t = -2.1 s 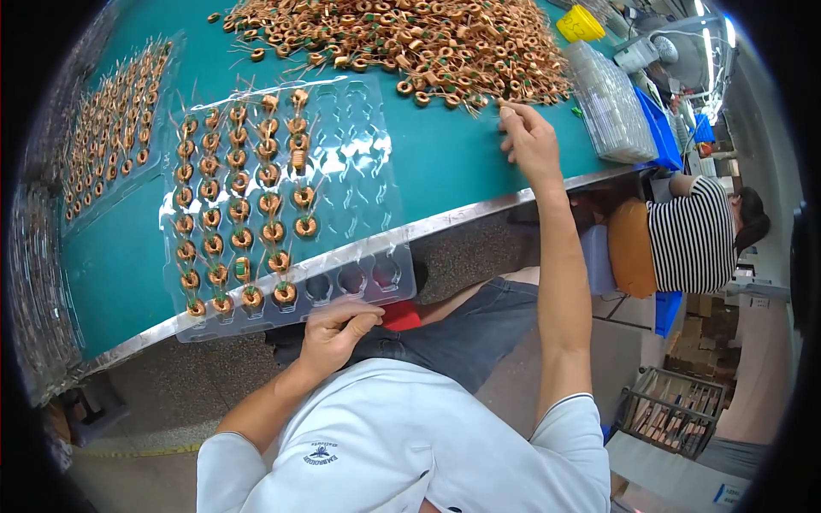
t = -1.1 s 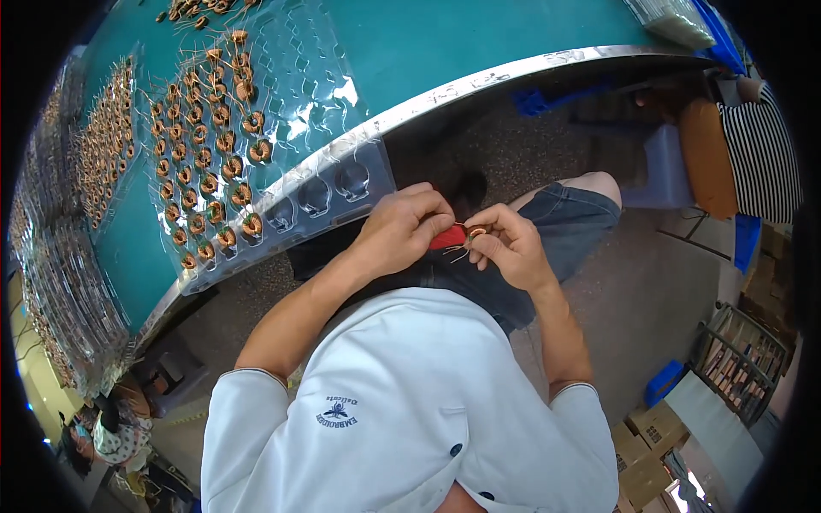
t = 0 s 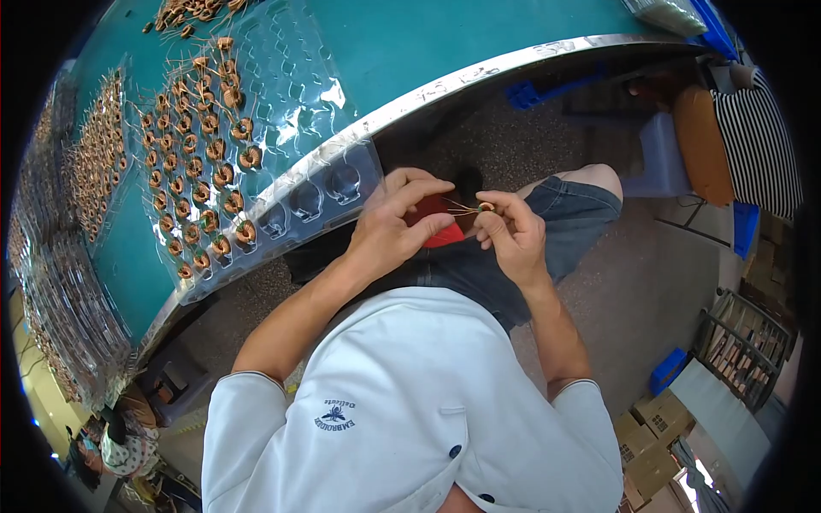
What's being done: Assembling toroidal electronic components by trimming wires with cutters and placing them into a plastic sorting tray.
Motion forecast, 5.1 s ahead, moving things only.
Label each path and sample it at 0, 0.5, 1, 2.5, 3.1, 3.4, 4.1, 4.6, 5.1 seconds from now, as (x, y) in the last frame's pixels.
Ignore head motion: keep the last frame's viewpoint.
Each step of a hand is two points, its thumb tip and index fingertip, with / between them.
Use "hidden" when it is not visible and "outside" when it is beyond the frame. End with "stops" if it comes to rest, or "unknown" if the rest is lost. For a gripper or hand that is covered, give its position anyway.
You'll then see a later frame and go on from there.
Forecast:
copper-wound toroidal coil: (486, 209) (464, 222) (473, 220) (436, 229) (431, 225) (420, 213) (258, 185) stops
copper-wound toroidal coil: outside outside outside outside outside outside outside outside (468, 220)
left hand: (447, 218)/(448, 190) (444, 214)/(436, 213) (446, 207)/(441, 211) (444, 235)/(438, 226) (438, 231)/(435, 225) (411, 241)/(410, 203) (328, 229)/(340, 211) (384, 258)/(394, 218) (439, 210)/(449, 216)
right hand: (480, 213)/(479, 195) (453, 234)/(463, 213) (465, 226)/(473, 211) (447, 206)/(440, 200) (461, 214)/(463, 200) (422, 205)/(417, 210) outside outside (472, 213)/(460, 205)

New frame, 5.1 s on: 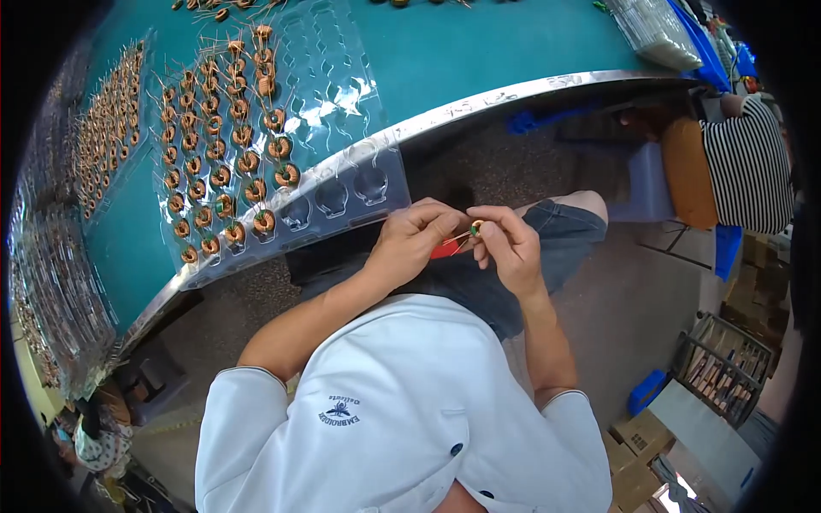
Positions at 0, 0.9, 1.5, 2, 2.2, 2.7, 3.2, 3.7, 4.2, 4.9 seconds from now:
copper-wound toroidal coil: (477, 230) (492, 234) (484, 239) (486, 237) (501, 232) (483, 235) (474, 241) (471, 236) (460, 227) (465, 236)
left hand: (454, 218)/(461, 224) (465, 232)/(470, 238) (466, 226)/(467, 232) (466, 223)/(463, 227) (465, 226)/(463, 203) (463, 234)/(464, 224) (468, 236)/(466, 217) (468, 226)/(455, 197) (460, 217)/(466, 216) (466, 238)/(464, 241)
right hand: (484, 221)/(473, 214) (480, 243)/(493, 223) (475, 246)/(487, 233) (476, 241)/(487, 232) (506, 221)/(499, 224) (480, 237)/(481, 229) (463, 248)/(474, 235) (458, 239)/(472, 230) (466, 237)/(473, 220) (476, 218)/(477, 211)

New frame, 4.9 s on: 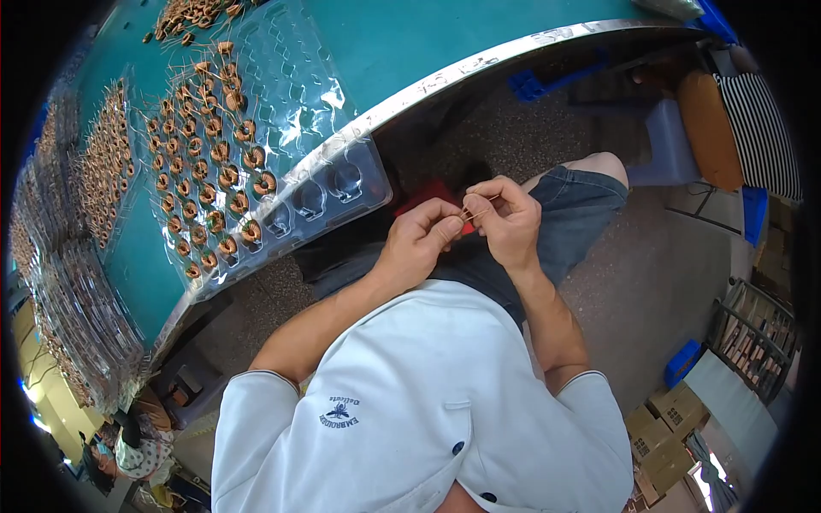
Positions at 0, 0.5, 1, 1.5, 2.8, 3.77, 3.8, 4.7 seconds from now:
copper-wound toroidal coil: (464, 217) (453, 204) (453, 209) (465, 220) (304, 205) (275, 217) stops
copper-wound toroidal coil: hidden hidden hidden hidden hidden outside outside (481, 201)
left hand: (460, 220)/(460, 223) (449, 208)/(448, 206) (440, 211)/(449, 213) (458, 224)/(460, 227) (339, 262)/(336, 215) (320, 243)/(317, 232) (321, 242)/(319, 231) (464, 193)/(472, 206)
right hand: (468, 197)/(470, 189) (456, 201)/(453, 205) (465, 202)/(466, 189) (470, 194)/(471, 203) (264, 198)/(264, 190) outside outside (474, 208)/(476, 187)

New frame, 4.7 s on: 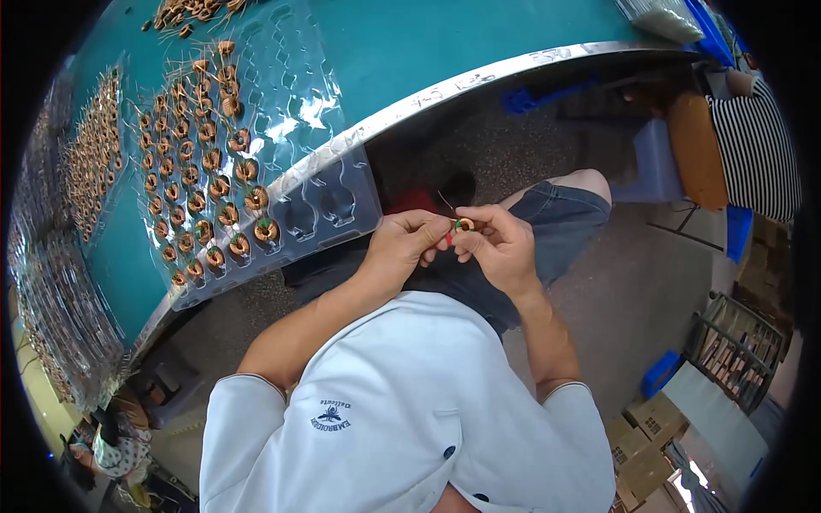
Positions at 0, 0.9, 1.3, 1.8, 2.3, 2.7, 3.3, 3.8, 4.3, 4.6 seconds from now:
copper-wound toroidal coil: (463, 227) (458, 231) (478, 208) (459, 217) (466, 216) (445, 217) (446, 235) (442, 219) (365, 108) (231, 33)
left hand: (447, 219)/(454, 231) (444, 212)/(447, 218) (449, 212)/(444, 178) (441, 219)/(439, 215) (443, 206)/(439, 209) (455, 218)/(456, 211) (456, 245)/(452, 236) (454, 227)/(452, 223) (380, 239)/(382, 193) (356, 243)/(369, 214)
right hand: (455, 234)/(459, 213) (454, 233)/(461, 220) (489, 201)/(473, 204) (457, 222)/(457, 209) (460, 218)/(463, 213) (447, 239)/(449, 216) (457, 213)/(451, 206) (487, 206)/(488, 191) (353, 87)/(358, 100) (209, 26)/(221, 23)

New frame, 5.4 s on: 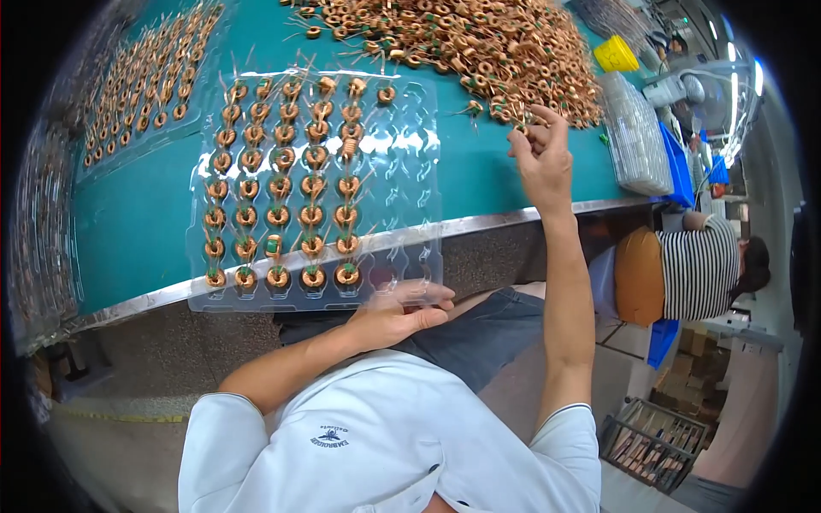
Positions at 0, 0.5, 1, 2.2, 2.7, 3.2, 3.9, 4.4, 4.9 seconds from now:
copper-wound toroidal coil: (522, 130) (496, 304) (494, 309) (481, 318) (477, 304) (463, 303) (472, 301) (481, 305) (458, 302)
left hand: (445, 315)/(451, 295) (483, 295)/(483, 292) (485, 303)/(480, 313) (465, 310)/(472, 293) (463, 302)/(461, 298) (458, 298)/(457, 289) (467, 288)/(470, 275) (445, 283)/(445, 264) (453, 293)/(447, 298)
right hand: (514, 131)/(532, 113) (495, 310)/(501, 295) (487, 312)/(497, 302) (490, 310)/(473, 311) (480, 310)/(477, 295) (465, 313)/(474, 305) (467, 303)/(479, 301) (472, 303)/(483, 304) (455, 305)/(465, 301)

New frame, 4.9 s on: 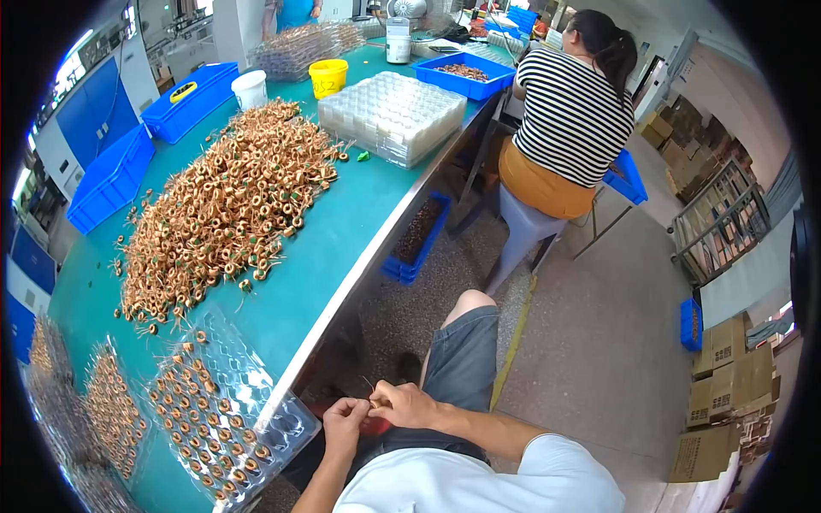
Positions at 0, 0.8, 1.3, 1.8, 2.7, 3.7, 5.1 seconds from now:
copper-wound toroidal coil: (375, 403) (379, 407) (383, 407) (380, 409) (379, 408) (375, 408) (362, 419)
left hand: (364, 401)/(366, 407) (364, 402)/(370, 409) (365, 404)/(366, 404) (363, 406)/(367, 409) (367, 408)/(361, 407) (373, 408)/(375, 400) (364, 418)/(365, 414)
right hand: (372, 409)/(378, 398) (377, 414)/(385, 401) (380, 416)/(386, 403) (374, 418)/(384, 406) (376, 415)/(384, 405) (373, 412)/(376, 399) (382, 376)/(380, 372)

